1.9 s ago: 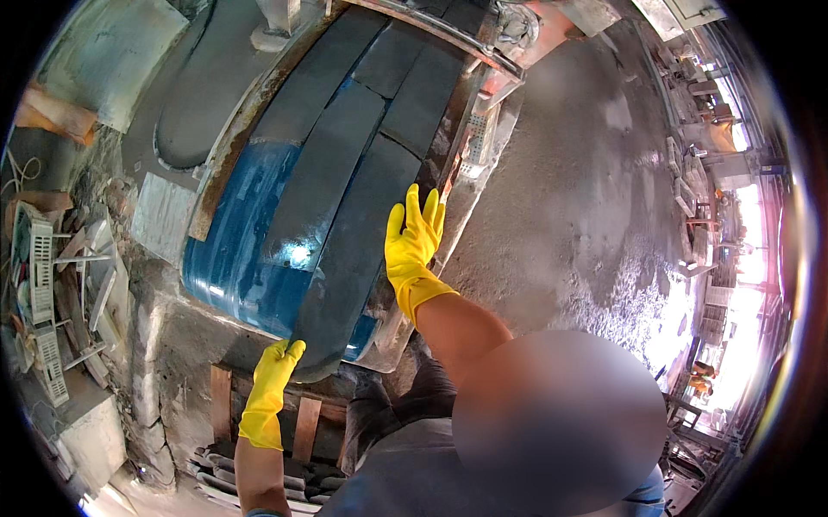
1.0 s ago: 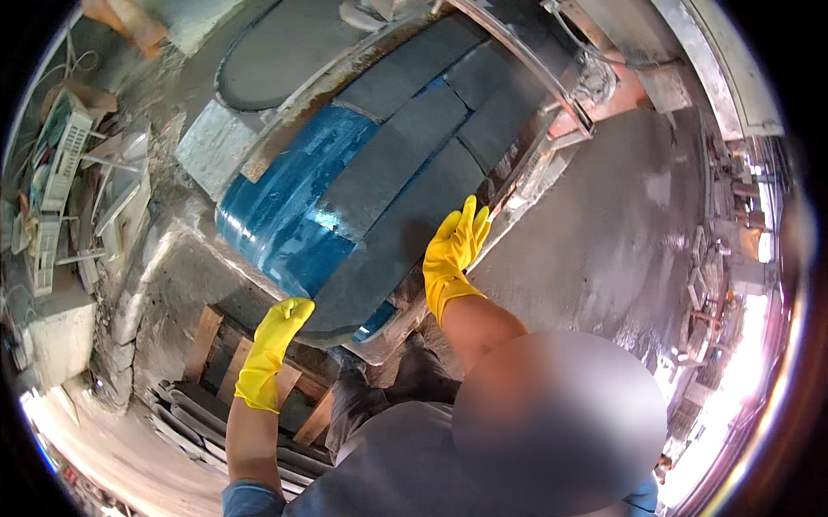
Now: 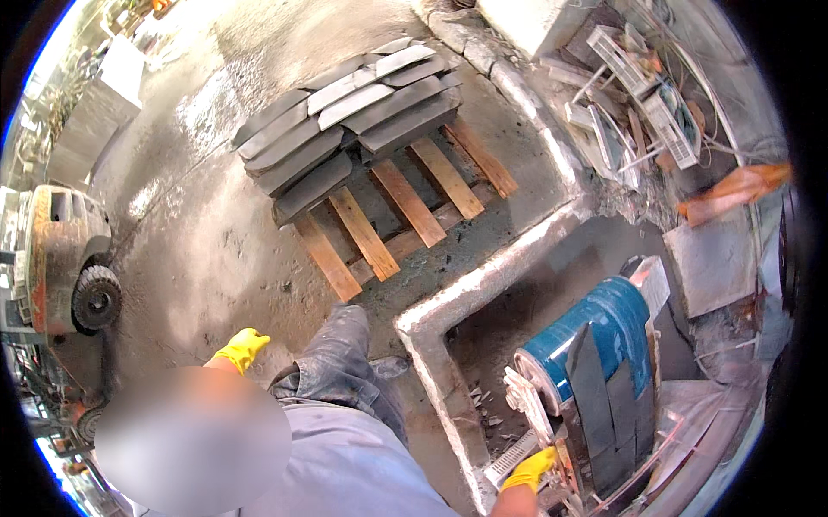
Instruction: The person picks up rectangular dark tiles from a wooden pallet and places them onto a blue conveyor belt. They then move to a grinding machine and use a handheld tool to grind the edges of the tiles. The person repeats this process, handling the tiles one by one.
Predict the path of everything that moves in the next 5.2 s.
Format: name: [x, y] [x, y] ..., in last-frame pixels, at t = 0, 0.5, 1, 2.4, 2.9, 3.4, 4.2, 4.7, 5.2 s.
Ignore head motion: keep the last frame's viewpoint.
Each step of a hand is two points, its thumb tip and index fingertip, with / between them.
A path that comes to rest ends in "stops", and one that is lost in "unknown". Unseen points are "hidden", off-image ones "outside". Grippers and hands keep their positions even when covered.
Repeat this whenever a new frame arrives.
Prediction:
light grey tile: [356, 105] [356, 105] [356, 105] [360, 106] [328, 155] [410, 308] [603, 346] [621, 354] [616, 354]
left hand: [269, 338]/[260, 340] [273, 239]/[267, 237] [300, 221]/[291, 193] [347, 136]/[341, 110] [305, 186]/[308, 175] [326, 334]/[357, 296] [555, 331]/[593, 312] [596, 331]/[622, 331] [594, 325]/[617, 332]
right hand: [544, 446]/[553, 445] [375, 358]/[380, 357] [335, 313]/[342, 315] [322, 312]/[332, 319] [310, 319]/[319, 320] [402, 330]/[393, 308] [551, 442]/[539, 441] [547, 448]/[529, 453] [546, 446]/[528, 451]

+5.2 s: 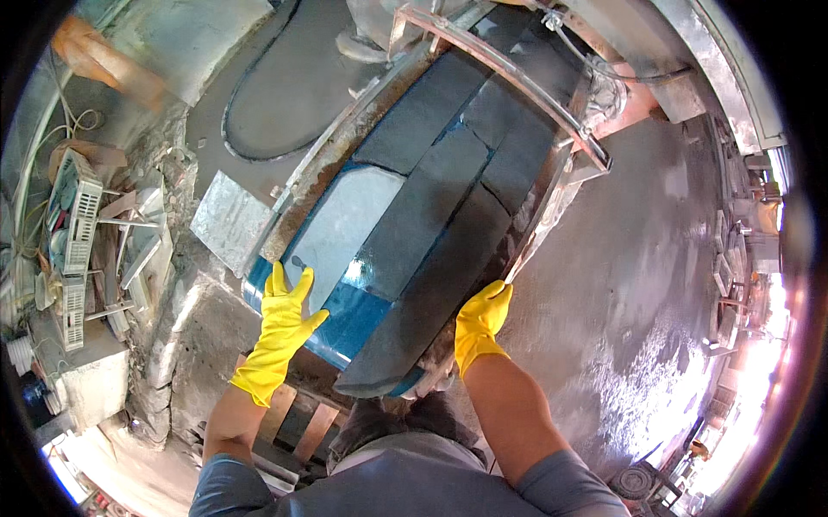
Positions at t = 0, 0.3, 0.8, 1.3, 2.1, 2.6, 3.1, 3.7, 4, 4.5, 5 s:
light grey tile: [338, 237] [352, 226] [346, 238] [346, 238] [346, 238] [346, 238] [346, 238] hidden hidden hidden hidden
left hand: [319, 315]/[308, 271] [365, 262]/[362, 220] [467, 252]/[444, 207] [473, 242]/[446, 204] [453, 238]/[429, 200] [455, 232]/[430, 193] [440, 240]/[417, 228] [613, 219]/[595, 213] [627, 183]/[612, 178] [609, 155]/[598, 158] [661, 45]/[659, 33]
right hand: [499, 281]/[509, 284] [500, 283]/[508, 287] [491, 281]/[506, 286] [477, 282]/[500, 285] [570, 401]/[559, 412] [571, 406]/[561, 409] [631, 346]/[626, 344] [626, 320]/[623, 321] [665, 256]/[662, 259] [670, 210]/[665, 213] [681, 175]/[676, 180]

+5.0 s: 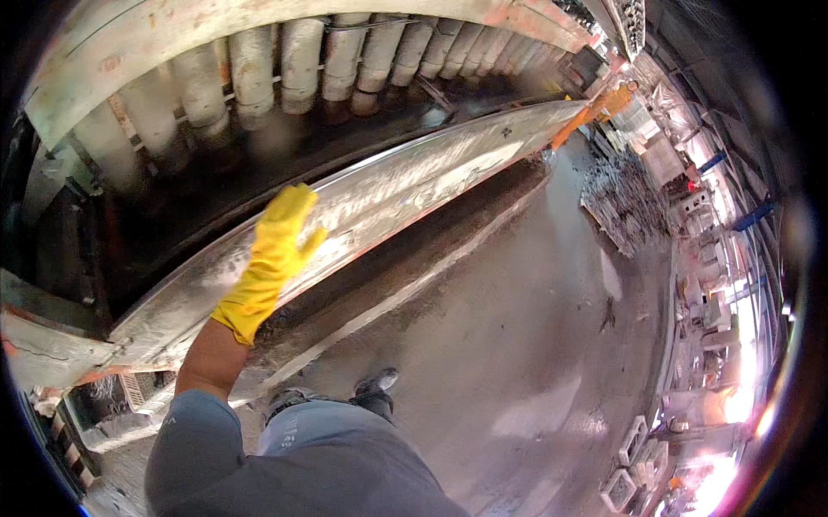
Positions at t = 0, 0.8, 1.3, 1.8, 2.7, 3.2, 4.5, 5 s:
left hand: [321, 228]/[312, 195] [320, 171]/[298, 160] [531, 158]/[521, 147] [478, 254]/[463, 263] [546, 167]/[533, 167] [557, 185]/[552, 192] [576, 93]/[569, 90] [546, 76]/[539, 77]
right hand: [428, 459]/[423, 460] [496, 363]/[492, 365] [544, 325]/[538, 327] [568, 295]/[560, 300] [594, 234]/[591, 240] [604, 200]/[602, 203] [592, 155]/[591, 157] [588, 136]/[587, 138]

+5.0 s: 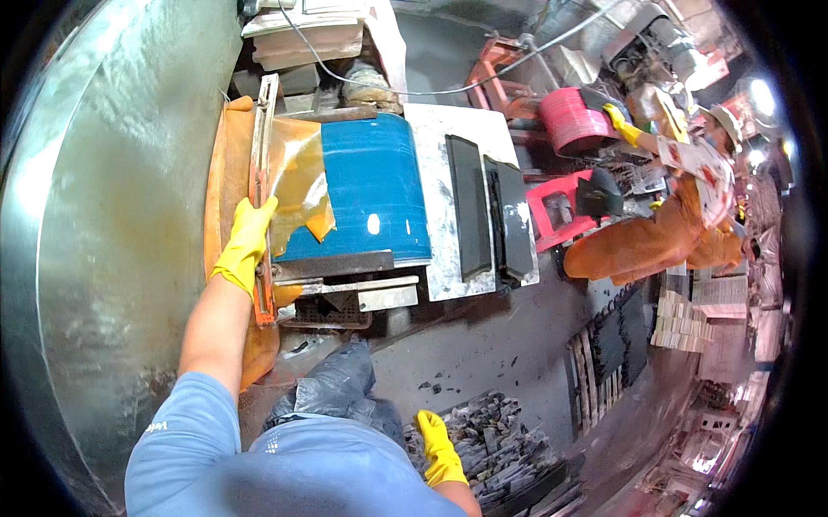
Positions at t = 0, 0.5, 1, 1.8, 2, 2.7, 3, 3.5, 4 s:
small dark tile fragment: hidden hidden [310, 201] [325, 187] [369, 190] [454, 229] [484, 252] hidden hidden
right hand: [418, 412]/[416, 412] [361, 202]/[365, 173] [243, 234]/[230, 203] [345, 212]/[334, 170] [386, 216]/[387, 175] [472, 235]/[467, 246] [488, 244]/[492, 249] [393, 196]/[395, 170] [233, 239]/[229, 222]

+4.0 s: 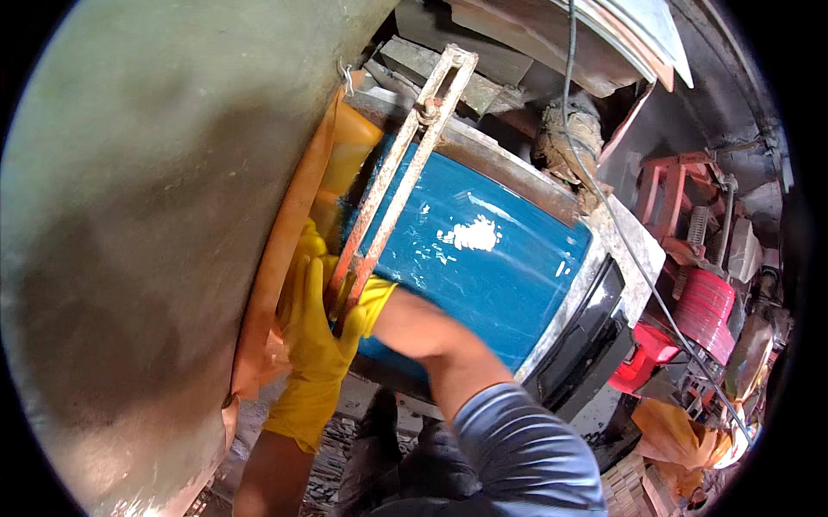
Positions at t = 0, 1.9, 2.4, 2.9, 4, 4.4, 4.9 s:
long black rectangular tile: hidden hidden [328, 216] [398, 211] [476, 291] [454, 274] [464, 289]
left hand: [362, 308]/[312, 265] [361, 294]/[318, 257] [357, 298]/[316, 257] [361, 294]/[318, 256] [364, 278]/[323, 238] [379, 249]/[343, 211] [374, 257]/[341, 223]
right hand: [290, 235]/[293, 209] [412, 235]/[412, 196] [366, 178]/[359, 140] [438, 276]/[446, 222] [476, 393]/[478, 393] [435, 369]/[445, 376] [487, 304]/[473, 314]

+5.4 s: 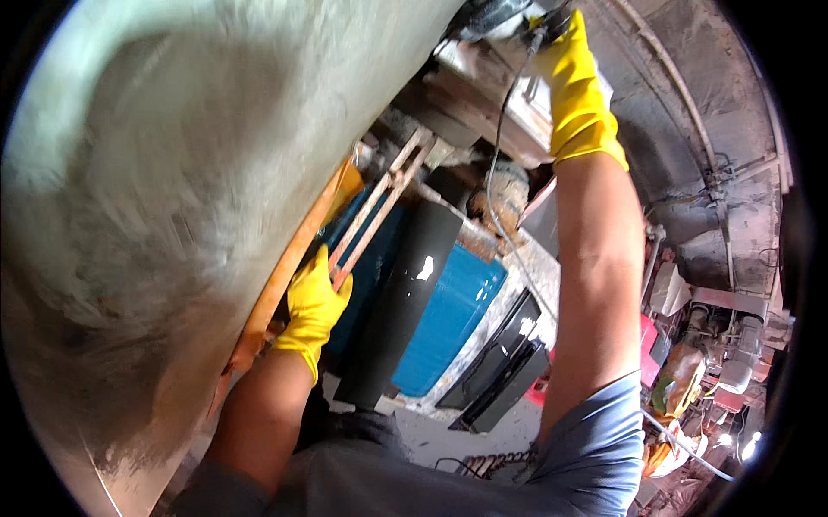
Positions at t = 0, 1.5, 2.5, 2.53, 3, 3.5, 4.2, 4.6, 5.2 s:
handheld electric blower with long nozzle: [515, 18] [410, 474] [408, 474] [408, 474] [408, 473] [410, 471] [414, 468] [422, 467] [429, 462]
left hand: [347, 275]/[324, 248] [356, 263]/[340, 253] [365, 260]/[348, 249] [365, 261]/[348, 249] [364, 263]/[348, 253] [362, 262]/[345, 253] [357, 268]/[332, 237] [343, 288]/[317, 260] [329, 296]/[307, 281]
right hand: [576, 18]/[547, 7] [454, 472]/[429, 479] stops

